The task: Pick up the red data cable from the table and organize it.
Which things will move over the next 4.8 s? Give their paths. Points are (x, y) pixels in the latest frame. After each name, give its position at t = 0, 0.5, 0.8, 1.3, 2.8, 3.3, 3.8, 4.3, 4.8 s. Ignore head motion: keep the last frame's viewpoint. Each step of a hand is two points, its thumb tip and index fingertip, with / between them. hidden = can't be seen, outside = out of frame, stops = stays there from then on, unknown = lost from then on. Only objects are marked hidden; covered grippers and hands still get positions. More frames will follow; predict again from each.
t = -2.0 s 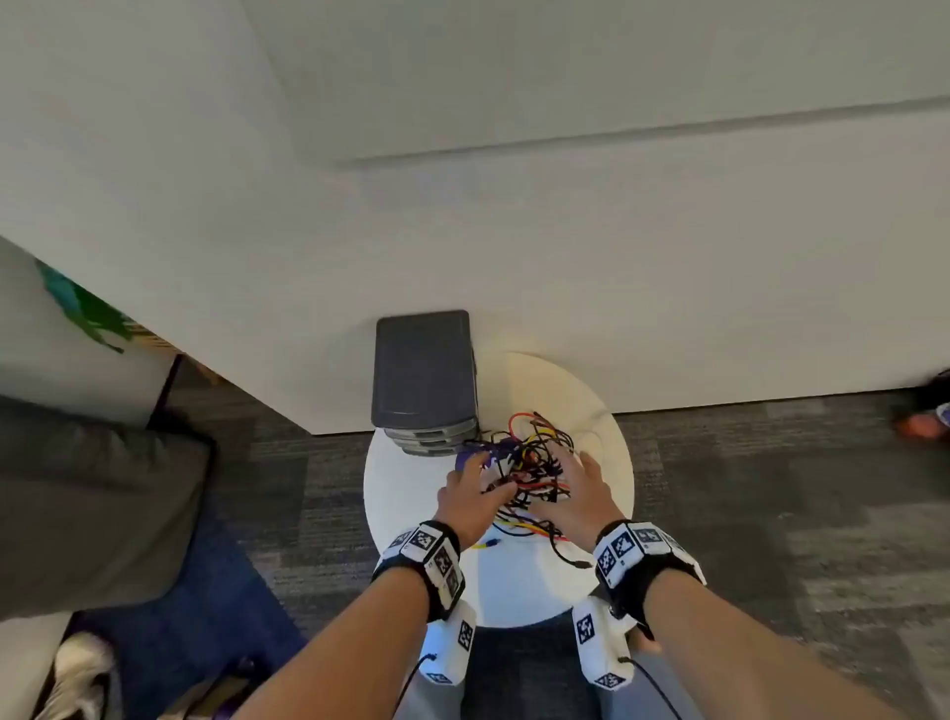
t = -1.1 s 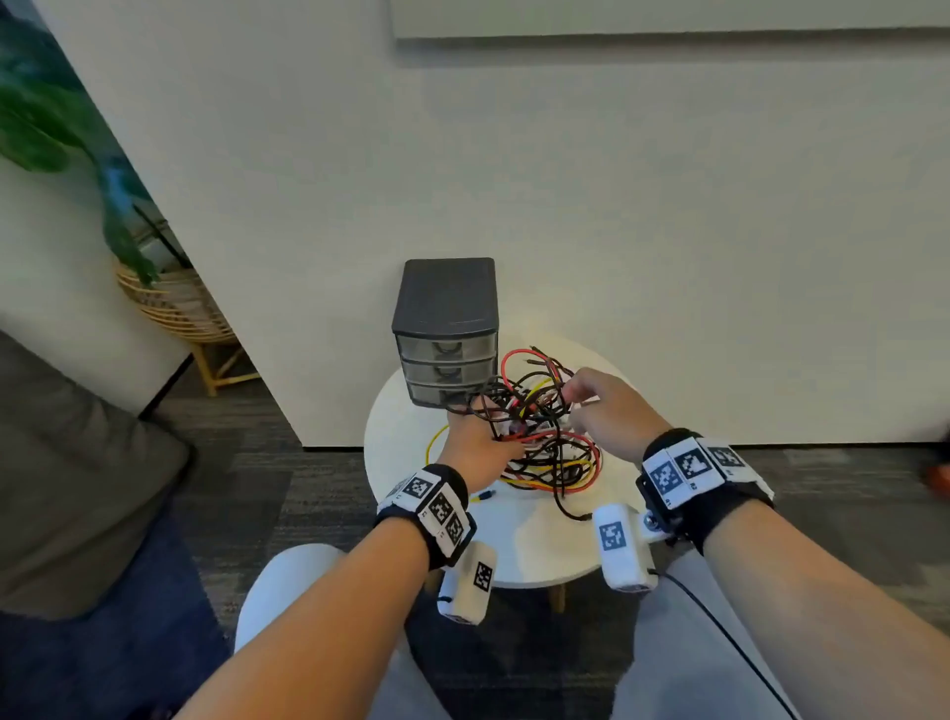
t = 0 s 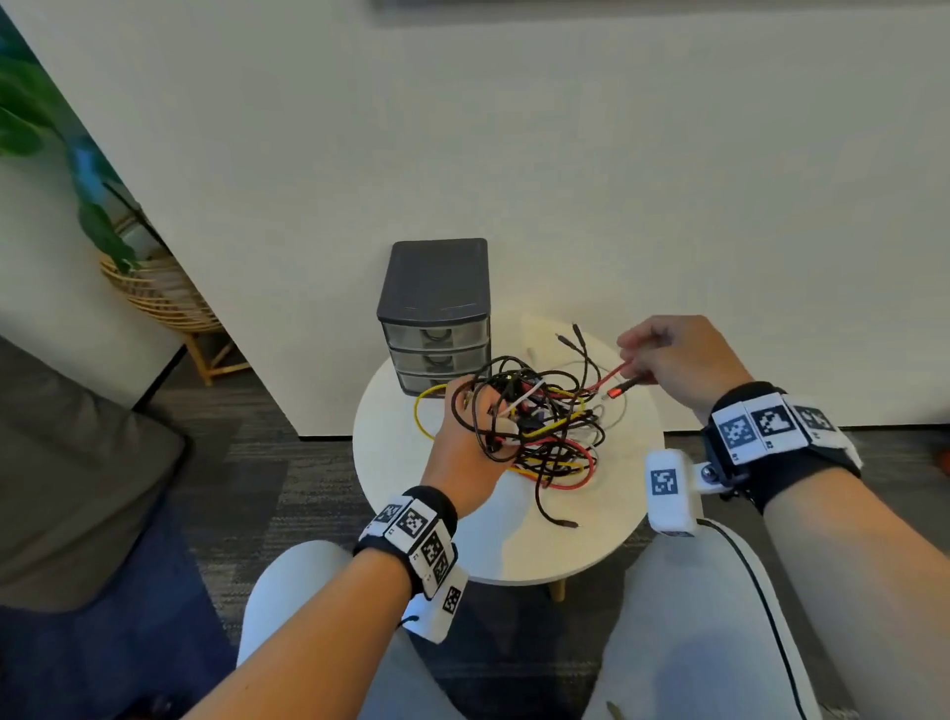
red data cable: (564, 438) (576, 448) (564, 439) (533, 423) (539, 439) (555, 429) (549, 433) (547, 438) (545, 405)
yellow data cable: (542, 435) (556, 438) (568, 429) (559, 415) (558, 436) (559, 432) (532, 453) (533, 460) (514, 456)
tangled bunch of black and white cables: (537, 419) (547, 423) (549, 417) (548, 412) (553, 425) (563, 418) (546, 430) (549, 435) (545, 420)
left hand: (513, 438)/(509, 416) (523, 439)/(503, 376) (513, 444)/(506, 374) (501, 390)/(493, 345) (516, 407)/(535, 383) (538, 408)/(537, 369) (533, 393)/(532, 372) (527, 383)/(527, 388) (501, 387)/(514, 380)
right hand: (636, 367)/(620, 354) (607, 412)/(593, 418) (600, 400)/(597, 418) (585, 379)/(586, 395) (568, 401)/(565, 402) (647, 370)/(620, 355) (536, 385)/(543, 397) (528, 365)/(539, 401) (567, 315)/(556, 338)

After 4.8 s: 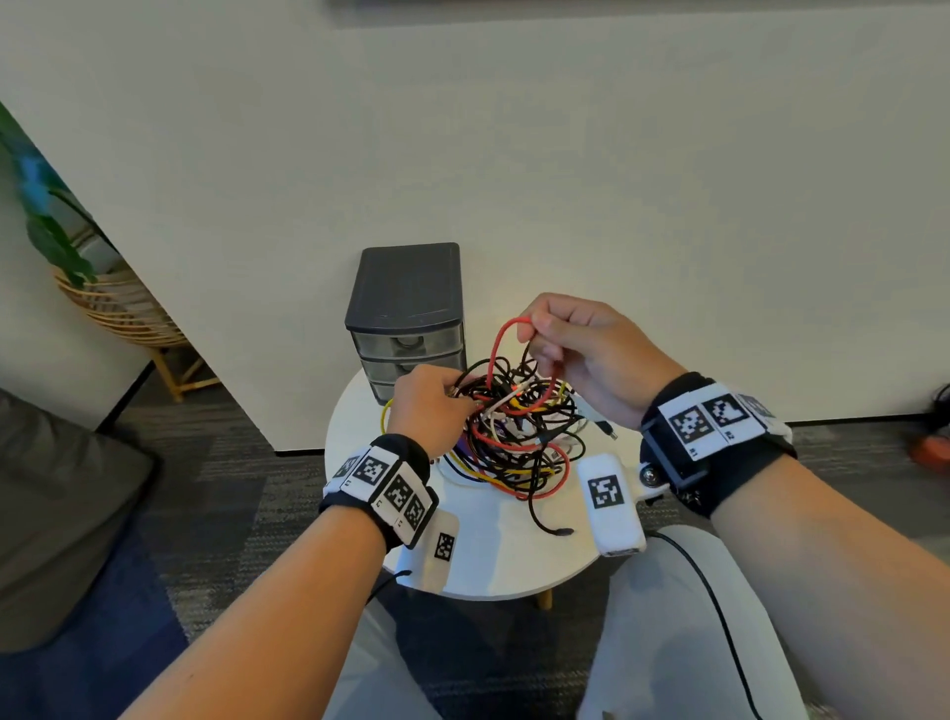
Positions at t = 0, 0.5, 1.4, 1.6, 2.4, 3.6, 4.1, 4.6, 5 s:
red data cable: (517, 411) (539, 447) (535, 414) (527, 427) (524, 448) (543, 442) (533, 456) (588, 365) (613, 389)
yellow data cable: (490, 465) (510, 474) (501, 468) (502, 472) (503, 475) (489, 481) (498, 485) (491, 483) (483, 473)
tangled bunch of black and white cables: (520, 426) (526, 434) (521, 428) (525, 432) (519, 433) (521, 449) (524, 464) (519, 455) (516, 451)
left hand: (474, 393)/(488, 386) (477, 386)/(487, 396) (467, 377)/(469, 386) (475, 383)/(482, 384) (490, 400)/(498, 397) (499, 396)/(509, 389) (506, 409)/(503, 408) (503, 401)/(494, 407) (460, 401)/(472, 373)
right hand: (536, 318)/(525, 341) (472, 398)/(536, 417) (574, 334)/(549, 343) (553, 365)/(543, 376) (560, 398)/(538, 400) (556, 411)/(539, 423) (509, 394)/(518, 420) (556, 246)/(548, 277) (620, 205)/(620, 307)

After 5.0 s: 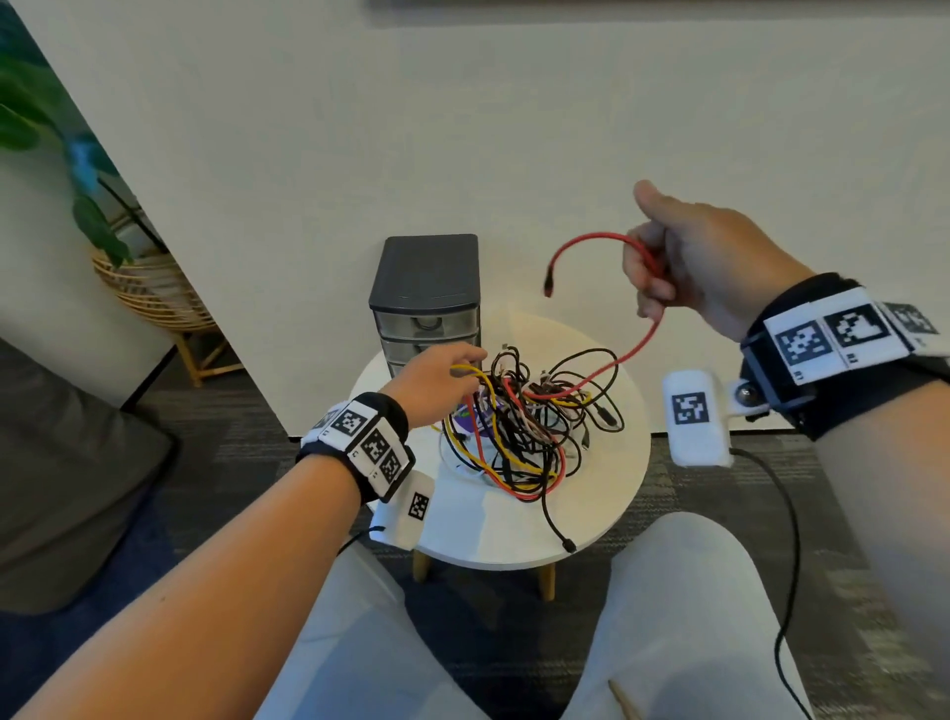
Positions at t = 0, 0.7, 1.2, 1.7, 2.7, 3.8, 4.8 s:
red data cable: (623, 358) (552, 428) (550, 427) (528, 426) (555, 325) (558, 413) (602, 398)
yellow data cable: (497, 441) (504, 440) (510, 430) (514, 414) (521, 425) (498, 447) (498, 447)
left hand: (477, 377)/(489, 353) (486, 370)/(490, 349) (486, 373)/(495, 346) (493, 353)/(510, 315) (480, 340)/(492, 362) (518, 280)/(524, 293) (483, 276)/(506, 311)
right hand: (635, 186)/(633, 281) (594, 364)/(554, 314) (577, 433)/(578, 422) (551, 398)/(559, 420) (555, 244)/(534, 269) (532, 260)/(539, 295) (591, 266)/(608, 302)

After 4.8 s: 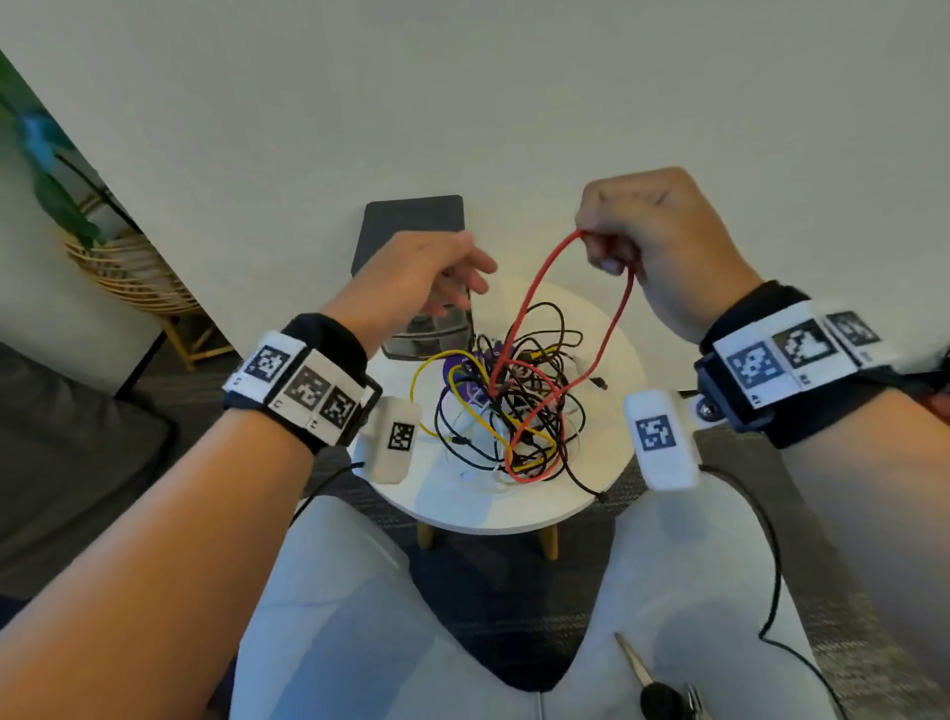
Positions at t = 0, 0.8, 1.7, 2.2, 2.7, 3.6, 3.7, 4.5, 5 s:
red data cable: (594, 356) (562, 386) (555, 341) (551, 288) (545, 272) (598, 210) (625, 199) (564, 243) (663, 154)
yellow data cable: (475, 408) (475, 408) (492, 394) (531, 412) (538, 401) (539, 389) (542, 389) (540, 403) (533, 406)
tangled bunch of black and white cables: (520, 401) (520, 401) (527, 384) (545, 392) (541, 395) (539, 394) (542, 392) (543, 403) (541, 406)
left hand: (465, 234)/(492, 271) (497, 301)/(499, 334) (525, 317)/(506, 265) (543, 333)/(535, 364) (534, 313)/(536, 334) (511, 325)/(519, 347) (508, 321)/(519, 346) (529, 312)/(540, 331) (518, 323)/(522, 343)
right hand: (578, 216)/(596, 253) (576, 430)/(566, 430) (571, 309)/(564, 321) (578, 282)/(571, 268) (553, 224)/(554, 235) (667, 52)/(638, 87) (731, 18)/(688, 54) (543, 183)/(580, 229) outside/(739, 46)

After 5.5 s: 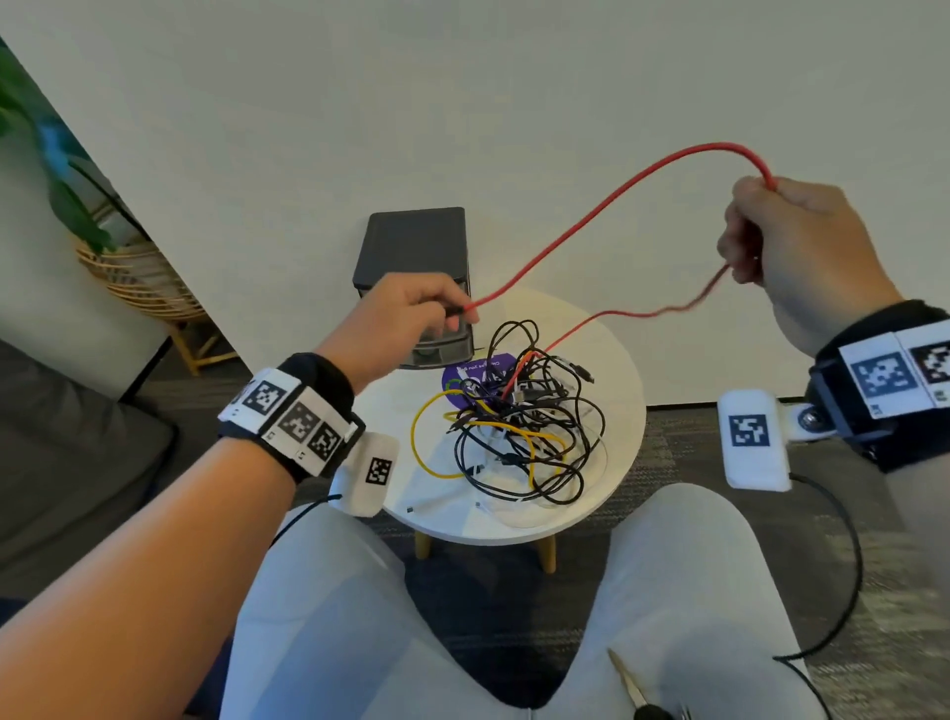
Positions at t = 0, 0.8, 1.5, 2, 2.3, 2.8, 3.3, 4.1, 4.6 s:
red data cable: (668, 223) (632, 451) (597, 470) (609, 376) (603, 399) (610, 439) (621, 434) (585, 320) (544, 344)
left hand: (447, 323)/(476, 318) (511, 388)/(507, 384) (514, 398)/(510, 392) (485, 364)/(502, 361) (514, 449)/(512, 445) (525, 433)/(509, 426) (515, 441)/(500, 433) (503, 484)/(527, 433) (530, 433)/(525, 407)
right hand: (744, 185)/(730, 231) (570, 357)/(561, 367) (523, 335)/(536, 349) (554, 199)/(551, 217) (552, 241)/(533, 241) (586, 306)/(535, 320) (593, 309)/(547, 311) (641, 155)/(616, 182) (535, 249)/(533, 270)

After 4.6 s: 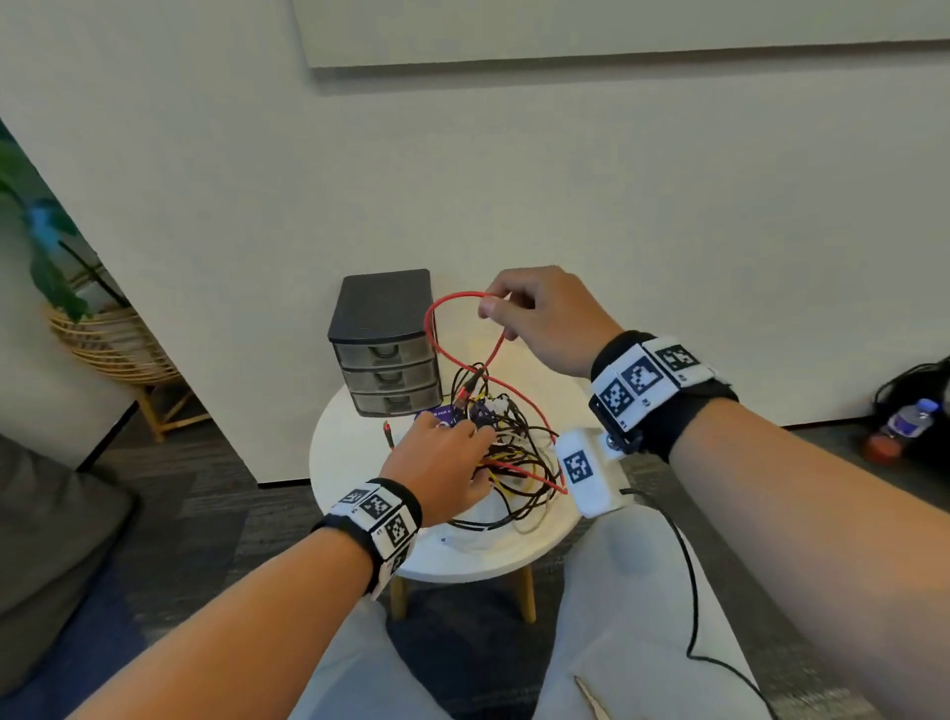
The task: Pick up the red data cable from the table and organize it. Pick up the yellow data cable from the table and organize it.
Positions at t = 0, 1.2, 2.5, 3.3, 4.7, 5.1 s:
red data cable: (497, 379) (455, 342) (495, 335) (478, 366) stops
yellow data cable: (500, 475) (500, 475) (500, 475) (500, 475) (447, 490) (430, 452)
tangled bunch of black and white cables: (500, 457) (473, 455) (480, 431) (476, 440) (472, 462) (471, 458)
left hand: (493, 465)/(489, 442) (430, 220)/(435, 233) (493, 400)/(488, 384) (473, 417)/(482, 393) (406, 453)/(408, 446) (398, 378)/(419, 371)
right hand: (484, 299)/(484, 317) (535, 270)/(526, 264) (520, 324)/(509, 336) (497, 373)/(509, 360) (512, 447)/(515, 458) (511, 449)/(526, 454)

